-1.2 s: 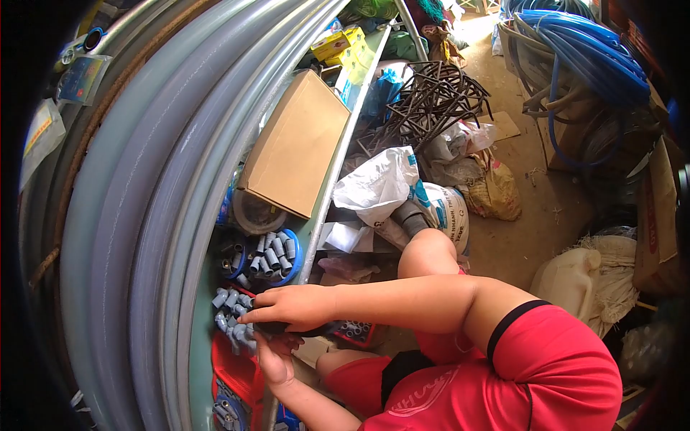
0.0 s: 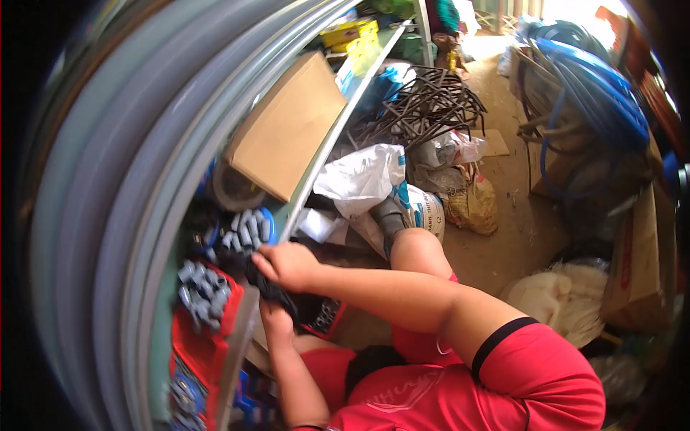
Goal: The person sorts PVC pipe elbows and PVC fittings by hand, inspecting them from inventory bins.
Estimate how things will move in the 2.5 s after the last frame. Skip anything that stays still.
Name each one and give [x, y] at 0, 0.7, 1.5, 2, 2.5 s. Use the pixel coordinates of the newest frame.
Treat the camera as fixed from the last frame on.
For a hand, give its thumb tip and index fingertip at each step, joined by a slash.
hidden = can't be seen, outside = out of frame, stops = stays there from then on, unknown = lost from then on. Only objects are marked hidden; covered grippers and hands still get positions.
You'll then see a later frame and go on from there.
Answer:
black cloth: [270, 287] [288, 222] [284, 227] [271, 241] [269, 242]
left hand: [269, 288]/[265, 266] [302, 305]/[305, 307] [317, 293]/[313, 302] [319, 304]/[315, 299] [331, 308]/[321, 303]
right hand: [255, 260]/[267, 261] [284, 174]/[270, 184] [277, 179]/[265, 190] [260, 193]/[254, 209] [258, 198]/[254, 213]

